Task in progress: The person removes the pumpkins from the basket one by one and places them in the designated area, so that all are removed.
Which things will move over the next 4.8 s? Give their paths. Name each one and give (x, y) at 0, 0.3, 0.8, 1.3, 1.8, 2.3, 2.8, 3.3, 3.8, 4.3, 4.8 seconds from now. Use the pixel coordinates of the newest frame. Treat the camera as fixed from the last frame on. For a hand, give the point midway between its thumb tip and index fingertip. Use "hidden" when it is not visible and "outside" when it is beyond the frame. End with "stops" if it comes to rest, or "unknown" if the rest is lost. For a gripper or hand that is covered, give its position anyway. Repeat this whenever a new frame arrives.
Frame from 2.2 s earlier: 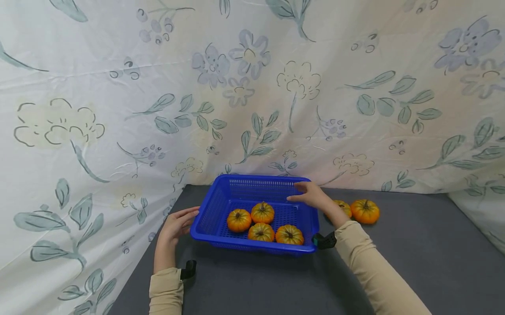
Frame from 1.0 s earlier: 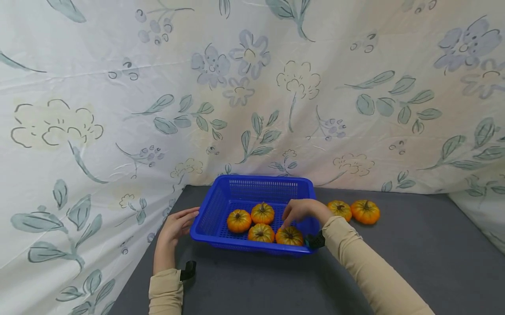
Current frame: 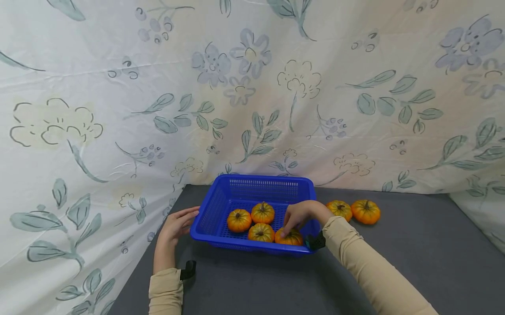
small orange pumpkin: (289, 237) (288, 239) (287, 239) (285, 238) (283, 235) (282, 226) (286, 217) (291, 206) (302, 194) (319, 188) (337, 188)
right hand: (284, 234) (284, 236) (285, 237) (285, 237) (284, 233) (284, 223) (288, 214) (295, 202) (307, 192) (324, 186) (343, 185)

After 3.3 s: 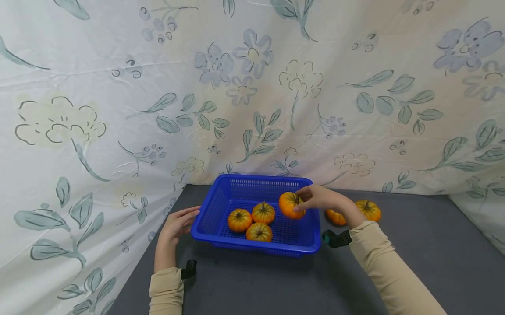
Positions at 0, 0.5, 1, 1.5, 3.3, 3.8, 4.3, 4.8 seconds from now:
small orange pumpkin: (292, 206) (303, 194) (320, 188) (338, 187) hidden hidden (394, 217) (395, 218)
right hand: (296, 202) (308, 191) (325, 185) (344, 185) unknown

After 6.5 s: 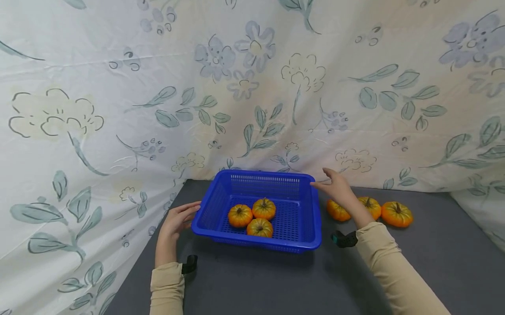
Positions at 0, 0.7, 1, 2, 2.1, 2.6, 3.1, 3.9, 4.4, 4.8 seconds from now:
right hand: (320, 175) (290, 178) (281, 185) (264, 215) (263, 217) (261, 221) (263, 226) stops

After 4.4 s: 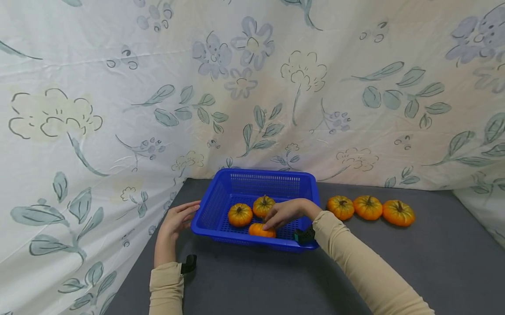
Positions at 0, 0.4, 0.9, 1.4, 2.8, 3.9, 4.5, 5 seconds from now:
small orange pumpkin: (262, 231) (263, 231) (263, 231) (262, 230) (262, 211) (278, 202) (300, 199) (319, 200)
right hand: (264, 227) (264, 228) (265, 228) (265, 228) (265, 208) (285, 198) (307, 195) (327, 197)

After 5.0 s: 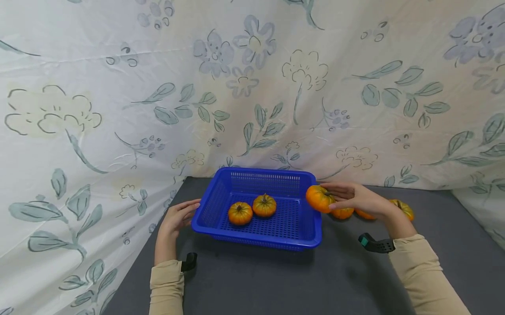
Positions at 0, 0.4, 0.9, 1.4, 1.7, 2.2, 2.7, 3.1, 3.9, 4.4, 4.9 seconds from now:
small orange pumpkin: (320, 199) (331, 204) (338, 213) (345, 222) stops
right hand: (328, 195) (339, 200) (346, 209) (353, 218) (354, 219) (354, 220) (352, 218) (352, 215) (347, 199) (340, 191) (330, 186)

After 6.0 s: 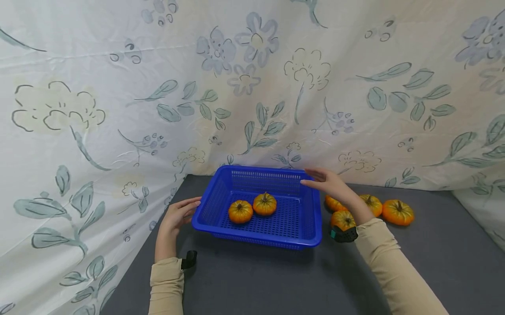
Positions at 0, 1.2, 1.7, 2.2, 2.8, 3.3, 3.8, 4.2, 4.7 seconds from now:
right hand: (306, 175) (280, 177) (274, 184) (270, 195) (268, 202) (267, 207) (268, 208) (268, 207) (268, 200)

